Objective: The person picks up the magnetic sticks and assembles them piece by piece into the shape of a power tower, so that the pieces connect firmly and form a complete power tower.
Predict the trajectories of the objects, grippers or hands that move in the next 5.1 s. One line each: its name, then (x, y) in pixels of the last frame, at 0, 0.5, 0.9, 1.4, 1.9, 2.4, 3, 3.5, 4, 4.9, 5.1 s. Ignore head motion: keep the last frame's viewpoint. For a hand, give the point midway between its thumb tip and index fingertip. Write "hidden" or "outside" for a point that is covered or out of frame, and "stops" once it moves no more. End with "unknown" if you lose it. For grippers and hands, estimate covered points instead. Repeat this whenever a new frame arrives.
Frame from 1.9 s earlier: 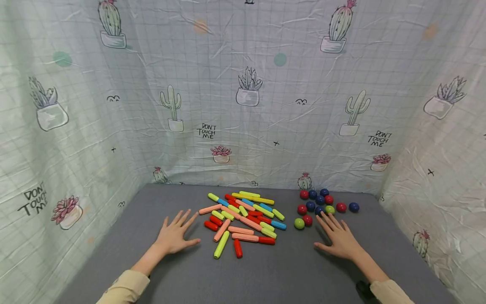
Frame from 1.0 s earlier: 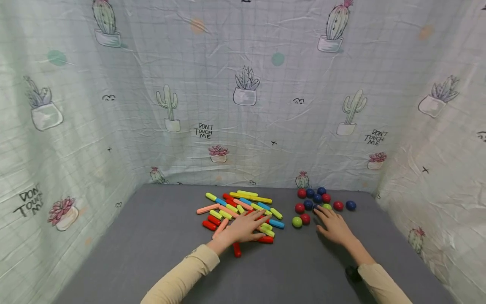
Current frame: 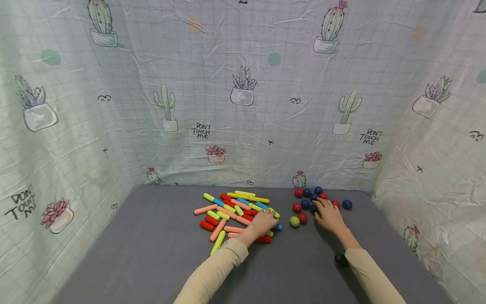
short blue magnetic stick: (278, 227) (279, 228) (279, 231) (277, 236) (280, 240) (281, 243) (278, 258) (276, 259) (281, 262) (265, 256) (272, 257)
dark blue magnetic ball: (314, 209) (314, 208) (314, 209) (316, 211) (301, 227) (287, 240) (281, 243) (277, 244) (280, 245) (272, 241) (273, 241)
left hand: (275, 226) (276, 224) (277, 221) (275, 234) (276, 241) (277, 246) (279, 260) (277, 255) (281, 251) (271, 248) (273, 247)
right hand: (313, 207) (313, 207) (312, 208) (313, 211) (297, 228) (283, 242) (278, 245) (277, 220) (267, 208) (261, 207) (261, 207)

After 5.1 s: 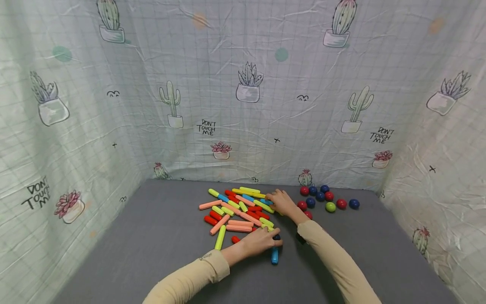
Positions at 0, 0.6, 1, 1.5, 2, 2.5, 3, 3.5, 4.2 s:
short blue magnetic stick: (275, 255) (283, 271) (282, 273) (277, 272) (277, 272) (278, 273) (279, 271) stops
dark blue magnetic ball: (276, 239) (277, 256) (274, 262) (269, 262) (267, 262) (267, 265) (267, 266) stops
short blue magnetic stick: (267, 202) (275, 210) (286, 240) (278, 250) (273, 253) stops
dark blue magnetic ball: (311, 203) (311, 203) (311, 203) (311, 203) (311, 203) (311, 203) (311, 203) (312, 204) (303, 215)
left hand: (276, 245) (278, 258) (275, 261) (267, 260) stops
right hand: (266, 205) (276, 212) (286, 240) (279, 250) (274, 252) (274, 254) (311, 207) (309, 205) (300, 218)

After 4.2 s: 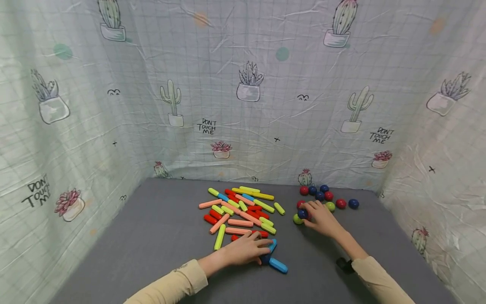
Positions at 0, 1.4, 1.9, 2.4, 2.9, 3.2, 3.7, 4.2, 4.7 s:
dark blue magnetic ball: (302, 214) (280, 237) (279, 239) (279, 239) (279, 239) (279, 239) (279, 239) (279, 239) (284, 236)
short blue magnetic stick: (248, 197) (248, 197) (248, 197) (248, 197) (248, 197) (249, 196) (254, 197) (289, 228) (297, 238)
left hand: (266, 260) (272, 267) (272, 269) (269, 269) (269, 270) (269, 269) (270, 269) (272, 268) (276, 263)
right hand: (299, 216) (277, 239) (276, 214) (255, 200) (249, 199) (251, 197) (256, 199) (291, 233) (299, 242)

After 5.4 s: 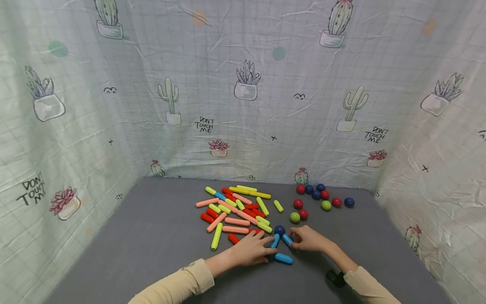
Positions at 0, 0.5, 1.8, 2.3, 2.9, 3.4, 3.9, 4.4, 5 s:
short blue magnetic stick: (284, 258) (285, 261) (276, 260) (278, 257) (279, 255) (277, 259) (274, 260) (273, 259) (267, 259)
dark blue magnetic ball: (279, 231) (281, 233) (285, 234) (287, 234) (286, 234) (290, 239) (292, 242) (291, 246) (289, 252)
short blue magnetic stick: (288, 241) (291, 249) (291, 249) hidden hidden (289, 256) (287, 257) (286, 259) (280, 261)
dark blue magnetic ball: (316, 195) (316, 196) (291, 245) (288, 256) (286, 262) (284, 267) (280, 268) (278, 271) (269, 271)
left hand: (273, 259) (274, 260) (275, 259) (275, 256) (278, 257) (278, 263) (280, 265) (278, 268) (270, 269)
right hand: (288, 244) (314, 201) (288, 247) (285, 262) (286, 263) (287, 258) (284, 260) (284, 262) (282, 216)

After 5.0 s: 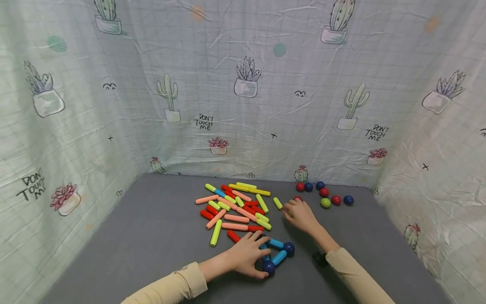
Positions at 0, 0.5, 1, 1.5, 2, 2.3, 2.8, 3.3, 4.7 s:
short lime green magnetic stick: (278, 203) (275, 201) (278, 202) (288, 225) (293, 239) stops
left hand: (269, 266) (269, 265) (269, 266) (270, 265) (270, 265) (269, 263) (265, 224) (261, 221) (263, 234)
right hand: (282, 213) (272, 201) (274, 202) (285, 229) (289, 243) stops

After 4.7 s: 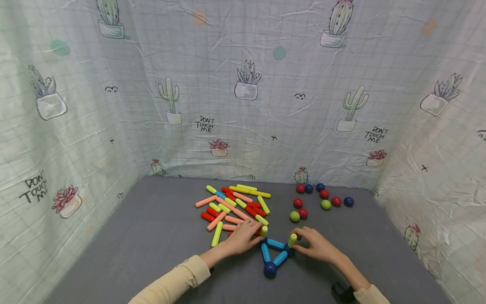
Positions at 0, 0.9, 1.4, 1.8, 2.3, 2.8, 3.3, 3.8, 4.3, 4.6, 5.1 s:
short lime green magnetic stick: (261, 220) (261, 220) (261, 220) (262, 220) (261, 201) (265, 244) (271, 256) stops
left hand: (263, 235) (257, 230) (262, 222) (263, 220) (261, 202) (267, 248) (271, 262) (268, 263) (256, 238) (265, 227) (266, 229)
right hand: (290, 245) (290, 246) (290, 245) (291, 246) (291, 247) (290, 246) (289, 245) (288, 245) (297, 237) (301, 224) (292, 217)

